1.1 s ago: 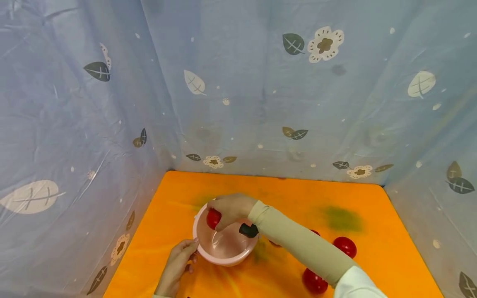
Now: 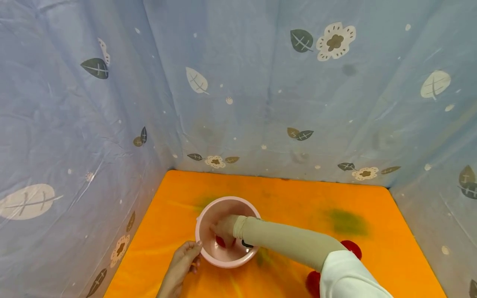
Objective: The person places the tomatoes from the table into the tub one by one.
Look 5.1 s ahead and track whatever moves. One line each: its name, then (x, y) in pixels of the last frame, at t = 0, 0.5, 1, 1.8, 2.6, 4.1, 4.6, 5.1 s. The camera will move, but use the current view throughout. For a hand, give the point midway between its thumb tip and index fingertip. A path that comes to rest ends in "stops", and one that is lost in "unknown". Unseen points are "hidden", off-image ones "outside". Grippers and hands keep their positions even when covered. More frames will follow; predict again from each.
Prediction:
red tomato: (283, 240) (283, 240) (283, 240) (280, 237) (282, 208) hidden hidden (243, 242)
right hand: (220, 242) (213, 220) (267, 182) (274, 240) (278, 210) unknown

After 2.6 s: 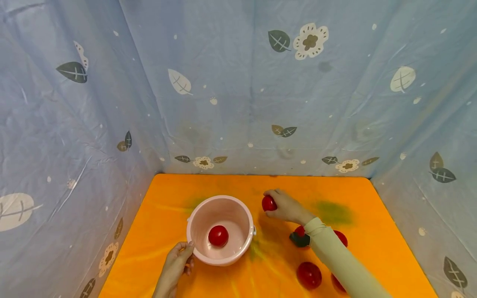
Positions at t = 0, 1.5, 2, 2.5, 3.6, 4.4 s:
red tomato: (269, 204) hidden hidden (233, 240) stops
red tomato: (300, 233) (300, 233) (300, 233) (300, 233) (300, 233) (311, 245)

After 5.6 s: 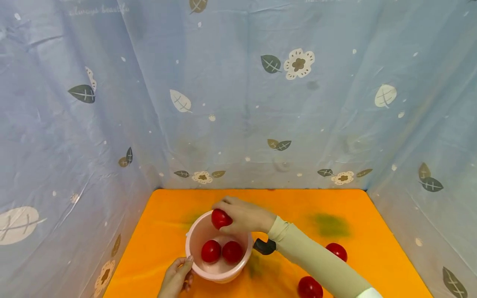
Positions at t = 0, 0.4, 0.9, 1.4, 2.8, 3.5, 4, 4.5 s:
red tomato: (221, 219) (208, 242) (218, 238) hidden (223, 236) stops
red tomato: (336, 252) (336, 252) (336, 252) (336, 252) (336, 252) (331, 249) (316, 226) (301, 203)
right hand: (218, 223) (208, 249) (219, 247) (218, 244) (342, 235) (326, 250) unknown

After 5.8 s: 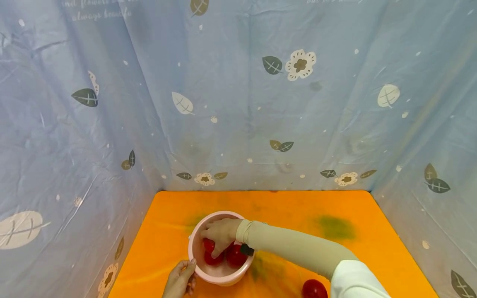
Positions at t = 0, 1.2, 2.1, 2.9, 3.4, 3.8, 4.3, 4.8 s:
red tomato: (209, 244) (212, 253) (218, 268) stops
red tomato: (315, 290) (315, 290) (315, 290) (310, 292) (309, 283) (300, 243) (242, 212) (220, 238)
right hand: (207, 251) (216, 255) (281, 246) (305, 296) (302, 284) (292, 243) (236, 213) (214, 244)

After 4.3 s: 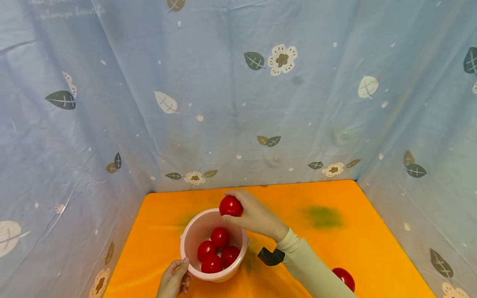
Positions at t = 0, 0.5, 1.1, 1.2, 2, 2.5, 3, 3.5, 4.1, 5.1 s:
red tomato: (230, 207) (210, 235) (215, 242) (213, 243) (215, 247) (216, 244) (222, 245) stops
red tomato: (344, 279) (344, 279) (344, 279) (344, 279) (344, 279) (344, 279) (344, 279) (344, 279) (338, 278) (294, 205)
right hand: (225, 208) (205, 241) (214, 250) (213, 250) (216, 254) (210, 248) (251, 221) (314, 237) (328, 281) (285, 206)

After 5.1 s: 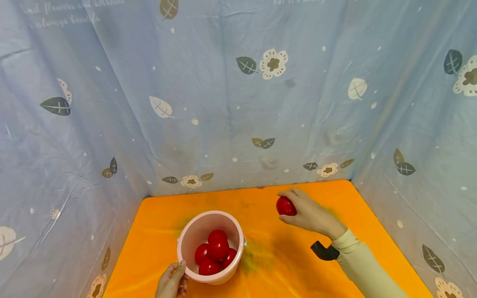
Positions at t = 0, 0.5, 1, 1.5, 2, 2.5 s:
red tomato: (286, 206) (219, 201) (194, 225) (195, 238) (198, 242) (201, 246)
right hand: (280, 208) (214, 206) (192, 235) (194, 246) (199, 248) (199, 249)

